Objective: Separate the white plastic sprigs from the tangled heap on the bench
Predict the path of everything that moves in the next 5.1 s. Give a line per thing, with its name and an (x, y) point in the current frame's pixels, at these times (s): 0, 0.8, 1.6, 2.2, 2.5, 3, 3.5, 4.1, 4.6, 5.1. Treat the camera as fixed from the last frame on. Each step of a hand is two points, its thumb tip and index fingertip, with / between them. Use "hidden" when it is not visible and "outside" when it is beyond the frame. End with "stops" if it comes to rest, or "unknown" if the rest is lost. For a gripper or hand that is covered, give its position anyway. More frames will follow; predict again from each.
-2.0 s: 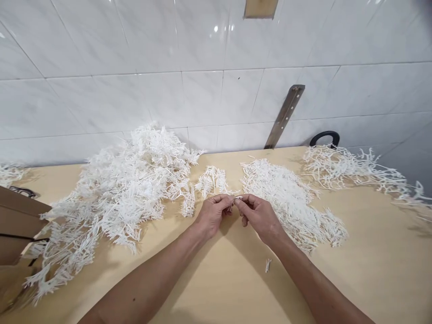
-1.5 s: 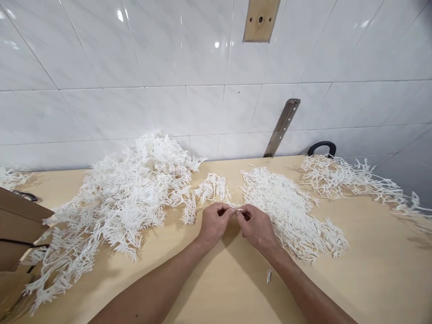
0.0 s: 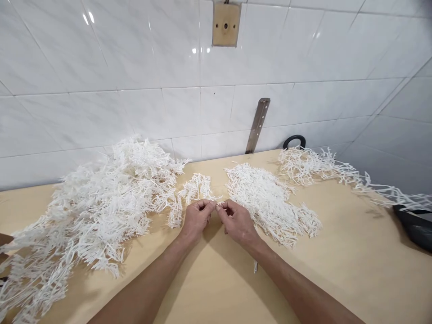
small white plastic sprig: hidden hidden (231, 207) (230, 215) (230, 215) (228, 215) (227, 218) (257, 195) hidden hidden
left hand: (218, 201)/(215, 212) (217, 201)/(214, 211) (217, 200)/(214, 211) (216, 201)/(215, 212) (216, 200)/(212, 212) (216, 200)/(212, 211) (217, 201)/(212, 214) (223, 208)/(219, 216) (225, 213)/(223, 220) (219, 207)/(217, 212)
right hand: (216, 207)/(219, 214) (215, 207)/(218, 216) (226, 208)/(227, 206) (219, 209)/(220, 207) (217, 210)/(218, 207) (215, 211)/(216, 207) (218, 211)/(215, 213) (245, 189)/(247, 192) (226, 208)/(226, 214) (223, 207)/(224, 212)

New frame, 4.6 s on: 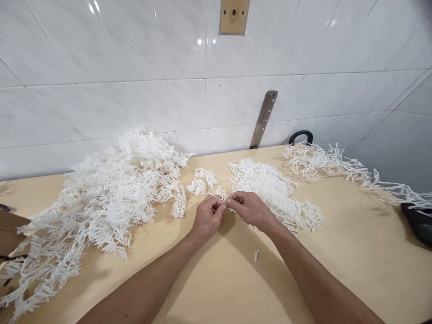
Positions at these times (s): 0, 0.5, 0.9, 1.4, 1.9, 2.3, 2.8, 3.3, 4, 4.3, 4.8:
left hand: (227, 205)/(225, 211) (222, 198)/(220, 204) (216, 202)/(217, 201) (217, 213)/(222, 197) (214, 195)/(214, 198) (217, 197)/(215, 198) (221, 199)/(218, 200) (222, 200)/(222, 205) stops
right hand: (228, 199)/(228, 205) (226, 199)/(226, 203) (226, 199)/(225, 203) (220, 206)/(216, 206) (230, 192)/(229, 195) (230, 192)/(229, 191) (227, 197)/(225, 200) (226, 198)/(224, 198) (230, 199)/(227, 202) (228, 198)/(225, 201) (227, 198)/(224, 201)

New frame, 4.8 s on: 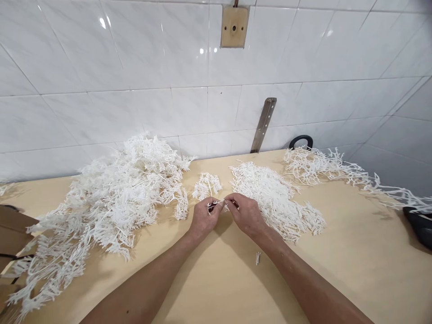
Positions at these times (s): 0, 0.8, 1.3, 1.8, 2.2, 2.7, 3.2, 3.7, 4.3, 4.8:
right hand: (229, 201)/(226, 203) (239, 196)/(236, 199) (226, 202)/(226, 211) (223, 203)/(225, 209) (225, 205)/(225, 209) (227, 204)/(225, 208) (225, 206)/(225, 209) (237, 200)/(234, 202) (222, 203)/(222, 208) (221, 205)/(223, 207)

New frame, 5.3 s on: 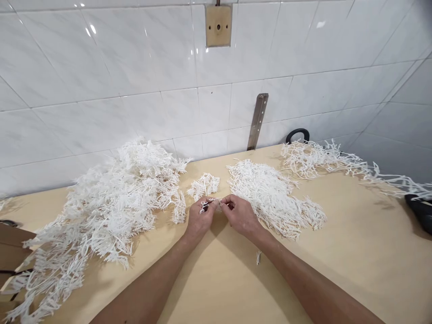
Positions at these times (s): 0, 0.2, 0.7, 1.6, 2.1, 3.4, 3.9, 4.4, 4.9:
left hand: (218, 201)/(218, 204) (217, 201)/(217, 204) (215, 201)/(214, 208) (215, 203)/(213, 211) (214, 198)/(210, 209) (213, 193)/(219, 206) (217, 198)/(213, 210) (218, 200)/(214, 211) (220, 203)/(218, 211)

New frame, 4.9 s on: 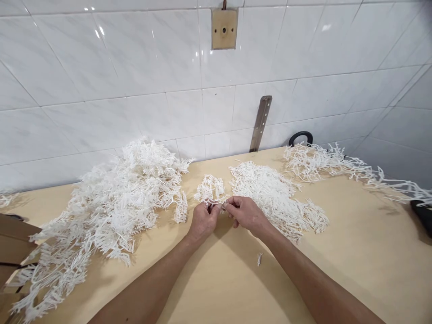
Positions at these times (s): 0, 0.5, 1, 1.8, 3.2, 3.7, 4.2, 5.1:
left hand: (222, 204)/(220, 211) (223, 203)/(222, 207) (220, 203)/(218, 211) (215, 201)/(211, 214) (220, 200)/(215, 213) (219, 203)/(215, 217) (217, 199)/(209, 214) (220, 199)/(213, 214)
right hand: (224, 205)/(227, 212) (226, 205)/(224, 210) (224, 208)/(224, 214) (236, 197)/(236, 200) (218, 208)/(223, 213) (220, 210)/(223, 214) (229, 207)/(230, 209) (220, 208)/(222, 214)

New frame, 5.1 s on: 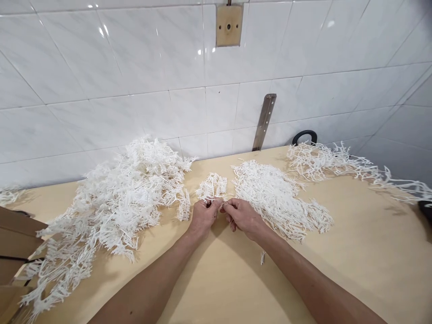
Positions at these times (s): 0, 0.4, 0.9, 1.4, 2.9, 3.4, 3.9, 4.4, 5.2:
branched white plastic sprig cluster: (216, 202) (216, 202) (216, 201) (215, 199) (209, 197) (215, 200) (215, 201) (222, 206) (217, 205)
left hand: (224, 197)/(216, 212) (223, 197)/(216, 211) (223, 198)/(215, 213) (222, 197)/(223, 206) (216, 190)/(217, 204) (222, 194)/(221, 205) (223, 196)/(221, 208) (231, 204)/(224, 212) (218, 204)/(221, 201)
right hand: (223, 206)/(225, 212) (219, 205)/(222, 211) (222, 208)/(223, 211) (256, 187)/(255, 186) (229, 207)/(225, 203) (248, 196)/(244, 194) (261, 193)/(257, 190) (258, 193)/(255, 190) (280, 187)/(275, 182)

